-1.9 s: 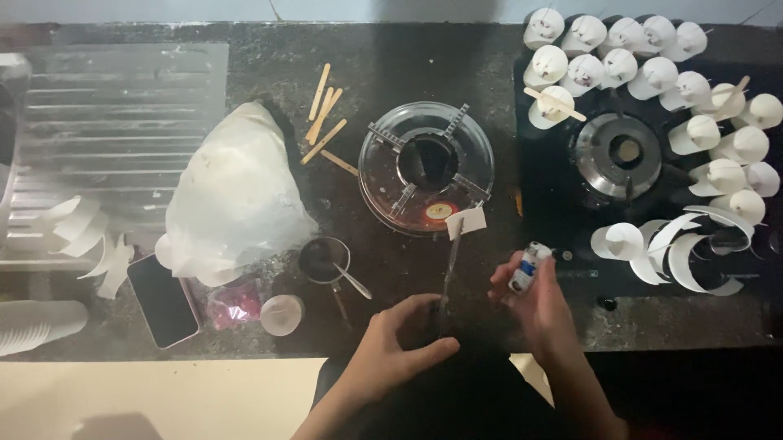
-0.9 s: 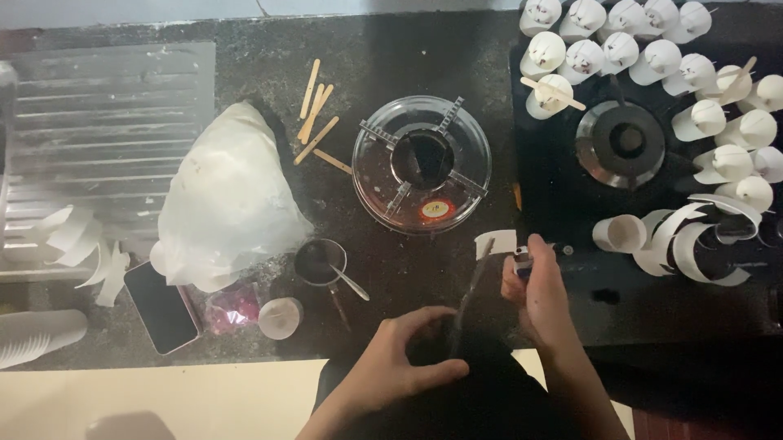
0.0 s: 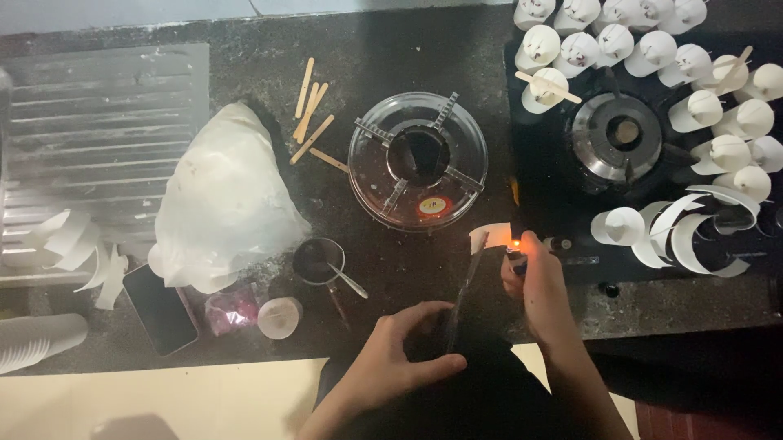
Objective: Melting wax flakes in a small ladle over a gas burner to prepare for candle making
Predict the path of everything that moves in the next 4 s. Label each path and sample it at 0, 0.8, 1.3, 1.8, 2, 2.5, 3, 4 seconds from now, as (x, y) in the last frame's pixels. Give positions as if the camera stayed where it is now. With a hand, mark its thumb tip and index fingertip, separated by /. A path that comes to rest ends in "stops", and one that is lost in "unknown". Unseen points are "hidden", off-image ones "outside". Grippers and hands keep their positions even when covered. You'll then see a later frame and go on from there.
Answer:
white and blue lighter: (516, 259) (517, 259) (517, 259) (517, 260) (517, 260) (519, 258) (509, 259) (475, 232)
metal scissors: (461, 296) (462, 297) (462, 297) (461, 297) (461, 297) (460, 296) (446, 287) (459, 250)
small piece of white paper: (491, 237) (491, 238) (492, 238) (489, 238) (490, 238) (490, 238) (464, 222) (437, 179)
left hand: (462, 361)/(459, 312) (463, 362)/(461, 313) (462, 361)/(460, 315) (461, 361)/(457, 314) (462, 360)/(458, 315) (462, 361)/(458, 315) (453, 342)/(451, 309) (485, 280)/(481, 271)
right hand: (517, 243)/(526, 273) (523, 238)/(521, 274) (521, 239)/(525, 274) (521, 238)/(522, 276) (523, 236)/(524, 279) (524, 238)/(525, 270) (507, 265)/(504, 256) (469, 306)/(463, 312)

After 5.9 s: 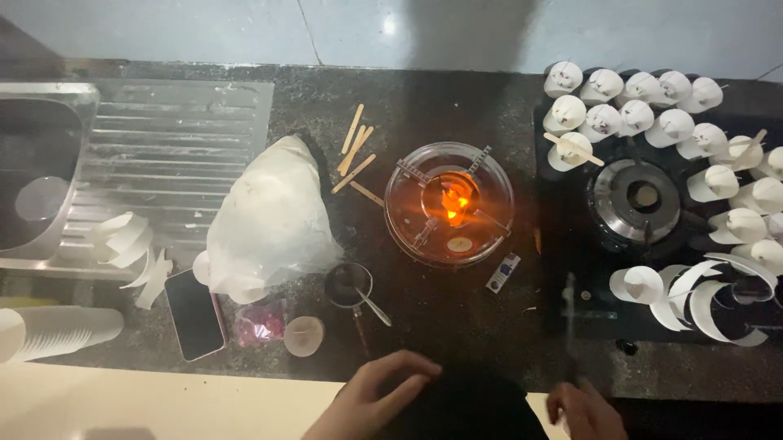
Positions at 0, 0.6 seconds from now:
metal scissors: (570, 336) (471, 312)
left hand: (425, 377)/(441, 373) (487, 343)/(502, 341)
right hand: (560, 399)/(555, 422) (490, 372)/(483, 362)

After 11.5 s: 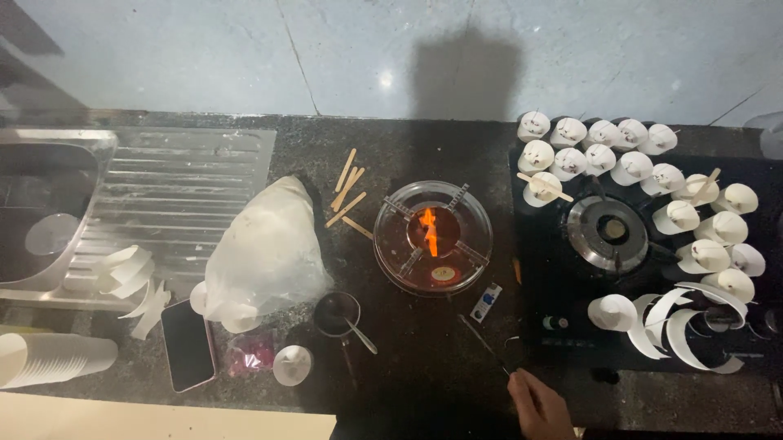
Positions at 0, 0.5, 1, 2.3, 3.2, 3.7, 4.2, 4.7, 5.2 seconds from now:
metal scissors: (489, 348) (497, 339) (505, 329) stops
right hand: (517, 382)/(520, 364) (517, 388)/(531, 413) (498, 400)/(496, 386) (498, 380)/(508, 376) (496, 385)/(506, 378) (495, 384)/(505, 381) (496, 384)/(506, 379) (436, 377)/(428, 374) (439, 371)/(428, 369)

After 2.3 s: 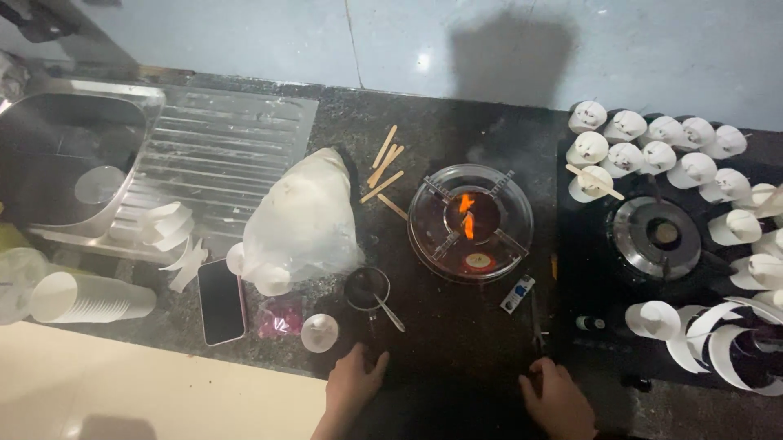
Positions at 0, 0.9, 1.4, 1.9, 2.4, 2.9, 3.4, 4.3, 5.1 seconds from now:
small metal ladle with wooden handle: (367, 290) (367, 290) (367, 290) (367, 290) (367, 290) (377, 284) (452, 268) (572, 267) (536, 278)
metal spoon: (389, 313) (389, 313) (389, 313) (389, 313) (389, 313) (389, 313) (480, 301) (588, 321) (557, 320)
plastic bag of wax flakes: (302, 224) (302, 224) (302, 224) (302, 224) (302, 224) (302, 224) (302, 224) (302, 226) (318, 218)
left hand: (388, 356)/(368, 367) (387, 358)/(370, 368) (384, 358)/(369, 370) (385, 360)/(369, 371) (392, 347)/(372, 336) (403, 334)/(395, 341) (464, 336)/(451, 335) (300, 243)/(315, 264) (288, 180)/(309, 179)
right hand: (521, 376)/(531, 374) (518, 381)/(527, 375) (517, 379)/(527, 378) (518, 380)/(528, 377) (458, 365)/(450, 361) (463, 359)/(451, 356) (450, 358)/(439, 346) (526, 356)/(525, 336) (513, 372)/(507, 358)

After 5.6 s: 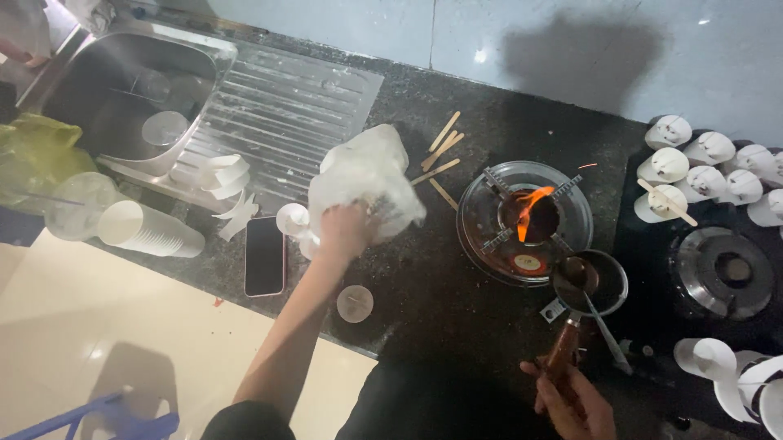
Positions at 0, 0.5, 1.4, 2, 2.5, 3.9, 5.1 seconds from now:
small metal ladle with wooden handle: (590, 285) (584, 283) (585, 276) (570, 270) stops
metal spoon: (607, 332) (603, 329) (605, 319) (596, 311) stops
left hand: (379, 217)/(360, 220) (372, 221)/(370, 218) (382, 233)/(378, 224) (372, 236)/(369, 224) (365, 236)/(364, 222) (344, 235)/(356, 218) (332, 230)/(361, 215)
right hand: (546, 379)/(542, 358) (542, 378)/(535, 357) (550, 370)/(538, 348) (546, 367)/(533, 346) (547, 366)/(536, 343) (551, 367)/(545, 343) (553, 370)/(543, 348)

